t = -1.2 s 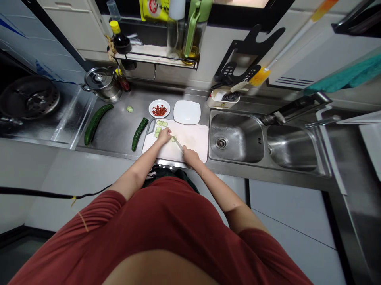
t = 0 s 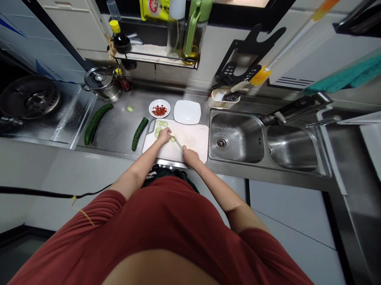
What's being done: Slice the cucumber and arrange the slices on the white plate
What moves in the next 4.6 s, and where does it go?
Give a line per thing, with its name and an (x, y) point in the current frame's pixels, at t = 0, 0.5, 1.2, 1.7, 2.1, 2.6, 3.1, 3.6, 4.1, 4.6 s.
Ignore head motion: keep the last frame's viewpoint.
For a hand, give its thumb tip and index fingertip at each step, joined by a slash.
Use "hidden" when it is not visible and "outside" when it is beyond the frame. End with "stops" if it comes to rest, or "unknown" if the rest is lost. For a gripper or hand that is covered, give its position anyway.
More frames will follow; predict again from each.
kitchen knife: (180, 146) (182, 149) (180, 146) (183, 149) (181, 148) (180, 145) (180, 144) (181, 146) (184, 150) (195, 144)
right hand: (187, 154)/(184, 150) (189, 159)/(187, 154) (187, 154)/(183, 150) (189, 159)/(187, 154) (188, 157)/(185, 151) (187, 153)/(184, 149) (188, 150)/(184, 148) (188, 153)/(185, 150) (190, 160)/(189, 155) (198, 152)/(199, 149)

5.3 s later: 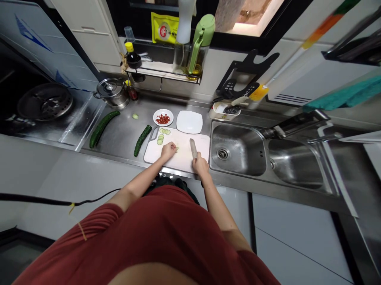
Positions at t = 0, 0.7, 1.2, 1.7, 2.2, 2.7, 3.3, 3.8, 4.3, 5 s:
kitchen knife: (194, 151) (192, 151) (192, 151) (192, 151) (192, 150) (192, 150) (192, 150) (193, 151) (187, 152) (182, 156)
cucumber slice: (177, 148) (156, 143) (156, 143) hidden hidden hidden hidden hidden hidden hidden
cucumber slice: (168, 132) (168, 132) (168, 132) (168, 132) (168, 132) (168, 132) (173, 145) stops
left hand: (176, 149)/(175, 148) (157, 144)/(158, 142) (156, 144)/(157, 143) (157, 140)/(158, 138) (167, 134)/(167, 130) (166, 132)/(167, 130) (172, 144)/(175, 143) (170, 142)/(173, 141) stops
right hand: (196, 160)/(197, 155) (195, 160)/(195, 156) (195, 160)/(195, 157) (195, 160)/(195, 157) (195, 160)/(195, 157) (195, 160)/(196, 157) (195, 160)/(196, 156) (195, 160)/(195, 156) (191, 162)/(191, 158) (187, 165)/(186, 161)

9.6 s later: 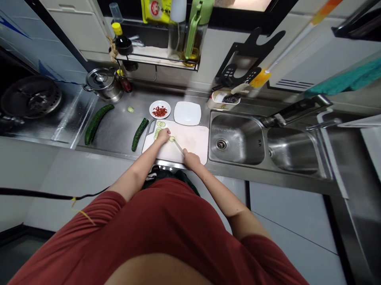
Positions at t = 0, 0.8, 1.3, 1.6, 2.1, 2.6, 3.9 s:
kitchen knife: (180, 148) (179, 146) (178, 144) (179, 144) (182, 149) (192, 145) (195, 142)
cucumber slice: (172, 139) (172, 139) (172, 139) (172, 139) (172, 139) (172, 139) (160, 140)
left hand: (168, 137)/(170, 134) (168, 137)/(170, 134) (168, 136)/(170, 134) (169, 136)/(170, 134) (168, 136)/(170, 135) (170, 137)/(171, 134) (159, 140)/(159, 139)
right hand: (187, 158)/(184, 152) (186, 154)/(182, 150) (186, 150)/(183, 147) (186, 150)/(183, 148) (189, 158)/(186, 153) (195, 155)/(196, 151) (197, 151)/(198, 148)

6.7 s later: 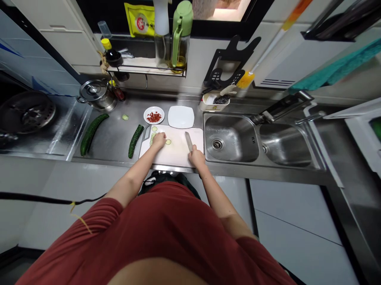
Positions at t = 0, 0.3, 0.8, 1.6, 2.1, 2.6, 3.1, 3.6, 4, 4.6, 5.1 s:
kitchen knife: (190, 144) (181, 147) (177, 152) stops
right hand: (192, 153)/(193, 149) (186, 156)/(186, 152) (184, 160)/(182, 156) (183, 158)/(179, 154) (182, 156)/(178, 152) (184, 160)/(181, 155) (181, 156)/(178, 152) (185, 161)/(182, 156) (182, 156)/(178, 152) stops

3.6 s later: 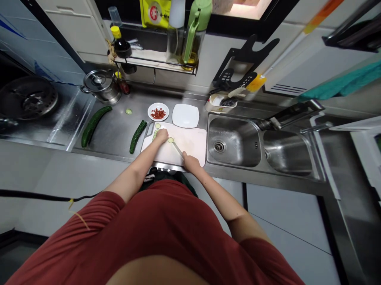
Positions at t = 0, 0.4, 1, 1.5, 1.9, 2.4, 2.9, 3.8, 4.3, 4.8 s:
kitchen knife: (179, 150) (177, 147) (179, 150) (178, 148) (177, 147) (177, 146) (180, 151) (194, 146) stops
cucumber slice: (170, 140) (170, 140) (170, 140) (170, 140) (170, 140) (170, 140) (170, 140) (171, 140) (170, 142) (157, 145)
left hand: (168, 139)/(168, 137) (168, 139)/(168, 137) (168, 138)/(168, 136) (168, 139)/(168, 137) (168, 138)/(168, 137) (168, 138)/(168, 137) (167, 137)/(168, 136) (170, 140)/(170, 138) (170, 143)/(168, 142) (154, 145)/(155, 143)
right hand: (187, 161)/(184, 155) (184, 156)/(180, 151) (186, 160)/(183, 155) (185, 158)/(181, 153) (184, 155)/(180, 151) (184, 152)/(180, 149) (187, 161)/(185, 156) (196, 154)/(198, 148) (195, 154)/(197, 149) (195, 154)/(196, 151)

